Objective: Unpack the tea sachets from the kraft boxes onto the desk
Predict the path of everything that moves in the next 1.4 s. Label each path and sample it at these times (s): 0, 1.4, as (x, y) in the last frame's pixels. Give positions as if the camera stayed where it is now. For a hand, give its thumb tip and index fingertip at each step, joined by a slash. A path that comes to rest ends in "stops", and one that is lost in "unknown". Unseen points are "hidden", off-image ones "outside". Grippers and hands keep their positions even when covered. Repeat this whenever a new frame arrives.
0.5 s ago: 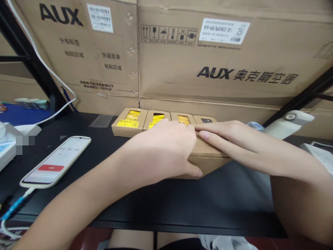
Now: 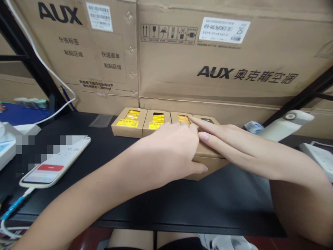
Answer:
right hand: (204, 138)/(186, 118) (200, 149)/(187, 147)

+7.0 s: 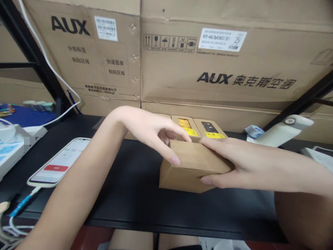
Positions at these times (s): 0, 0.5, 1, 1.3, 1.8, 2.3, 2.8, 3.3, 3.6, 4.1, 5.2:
kraft box of orange sachets: (195, 167) (198, 167) (193, 162) (187, 157) (199, 155) (198, 132) (184, 149) (180, 137) (184, 104) (241, 100) (240, 127)
left hand: (179, 164)/(189, 149) (186, 178)/(196, 149) (181, 161)/(194, 142) (183, 155)/(183, 138) (169, 103)/(168, 110) (157, 123)/(158, 121) (179, 123)/(181, 128) (172, 111)/(177, 124) (159, 95)/(167, 105) (164, 122)/(159, 117) (168, 127)/(161, 119)

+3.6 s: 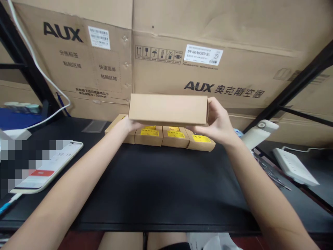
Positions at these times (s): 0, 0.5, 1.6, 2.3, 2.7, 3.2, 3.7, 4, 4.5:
kraft box of orange sachets: (169, 110) (219, 107) (222, 130) (219, 137) (225, 138) (226, 139) (227, 144) (231, 149) (249, 170)
kraft box of yellow sachets: (118, 127) (118, 127) (118, 127) (118, 127) (118, 127) (121, 129) (117, 134) (112, 141) (96, 167)
kraft box of yellow sachets: (149, 134) (149, 134) (149, 134) (149, 134) (149, 134) (149, 132) (147, 137) (145, 143) (143, 166)
kraft box of pale orange sachets: (175, 136) (175, 136) (175, 136) (175, 136) (175, 136) (175, 136) (175, 138) (177, 144) (182, 166)
kraft box of black sachets: (199, 140) (199, 140) (199, 140) (199, 140) (199, 140) (200, 137) (200, 142) (203, 148) (216, 170)
left hand: (149, 101)/(157, 110) (155, 125)/(151, 121) (158, 130)/(152, 123) (158, 131)/(154, 123) (159, 131)/(154, 123) (159, 131)/(154, 123) (158, 135)/(153, 126) (158, 142)/(152, 131) (157, 167)/(150, 149)
right hand: (187, 128)/(193, 104) (224, 106)/(234, 93) (234, 136)/(233, 124) (221, 152)/(221, 137) (192, 130)/(208, 130) (185, 131)/(206, 130) (186, 135)/(207, 133) (188, 141)/(209, 138) (196, 161)/(219, 154)

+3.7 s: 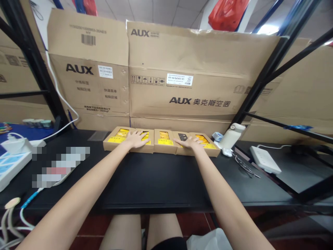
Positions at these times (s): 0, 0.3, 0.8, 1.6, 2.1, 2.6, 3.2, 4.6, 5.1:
kraft box of orange sachets: (206, 143) (208, 146) (218, 159) (222, 166) (225, 169) (223, 165) (225, 165) (156, 128) (156, 132)
kraft box of yellow sachets: (118, 139) (114, 144) (103, 161) (99, 164) stops
kraft box of yellow sachets: (142, 140) (140, 145) (139, 161) (136, 166) stops
kraft box of pale orange sachets: (164, 140) (166, 145) (168, 159) (168, 165) stops
kraft box of black sachets: (184, 142) (186, 147) (192, 160) (195, 167) stops
left hand: (150, 139)/(147, 133) (151, 144)/(146, 136) (149, 160)/(144, 149) (145, 167)/(141, 153) (145, 169)/(142, 155) (135, 183)/(136, 168) (128, 192)/(132, 179) (144, 120)/(148, 123) (144, 126)/(146, 123)
right hand: (174, 138)/(192, 136) (175, 143)/(194, 140) (179, 156)/(200, 151) (182, 162)/(202, 157) (184, 165)/(203, 160) (203, 170)/(207, 158) (226, 172)/(232, 167) (173, 117)/(167, 122) (169, 127)/(167, 131)

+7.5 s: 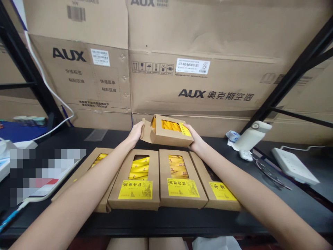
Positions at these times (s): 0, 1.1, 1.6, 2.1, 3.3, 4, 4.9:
kraft box of orange sachets: (171, 131) (167, 135) (165, 136) (165, 132) (162, 136) stops
left hand: (145, 121)/(148, 125) (151, 132)/(148, 134) (150, 129)/(145, 131) (147, 124)/(142, 120) (149, 131)/(146, 129) (151, 139)/(148, 128) (153, 133)/(145, 128)
right hand: (182, 125)/(176, 127) (177, 133)/(177, 131) (178, 135)/(179, 127) (179, 133)/(178, 127) (183, 127)/(177, 131) (183, 127)/(181, 123) (178, 133)/(178, 133)

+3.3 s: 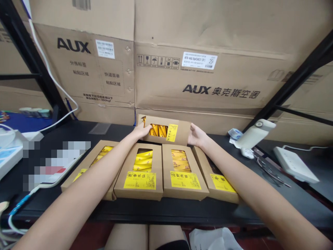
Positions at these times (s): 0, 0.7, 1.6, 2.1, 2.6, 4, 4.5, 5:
left hand: (152, 126)/(150, 124) (154, 134)/(151, 123) (157, 128)/(148, 123) (156, 132)/(150, 129) (157, 129)/(151, 124) (157, 128)/(152, 123) (158, 130)/(152, 119) (155, 130)/(154, 121)
right hand: (186, 123)/(180, 127) (187, 123)/(185, 119) (181, 129)/(181, 129) (183, 129)/(182, 129) (183, 129)/(181, 129) (183, 122)/(177, 124) (183, 121)/(177, 125) (184, 126)/(179, 128)

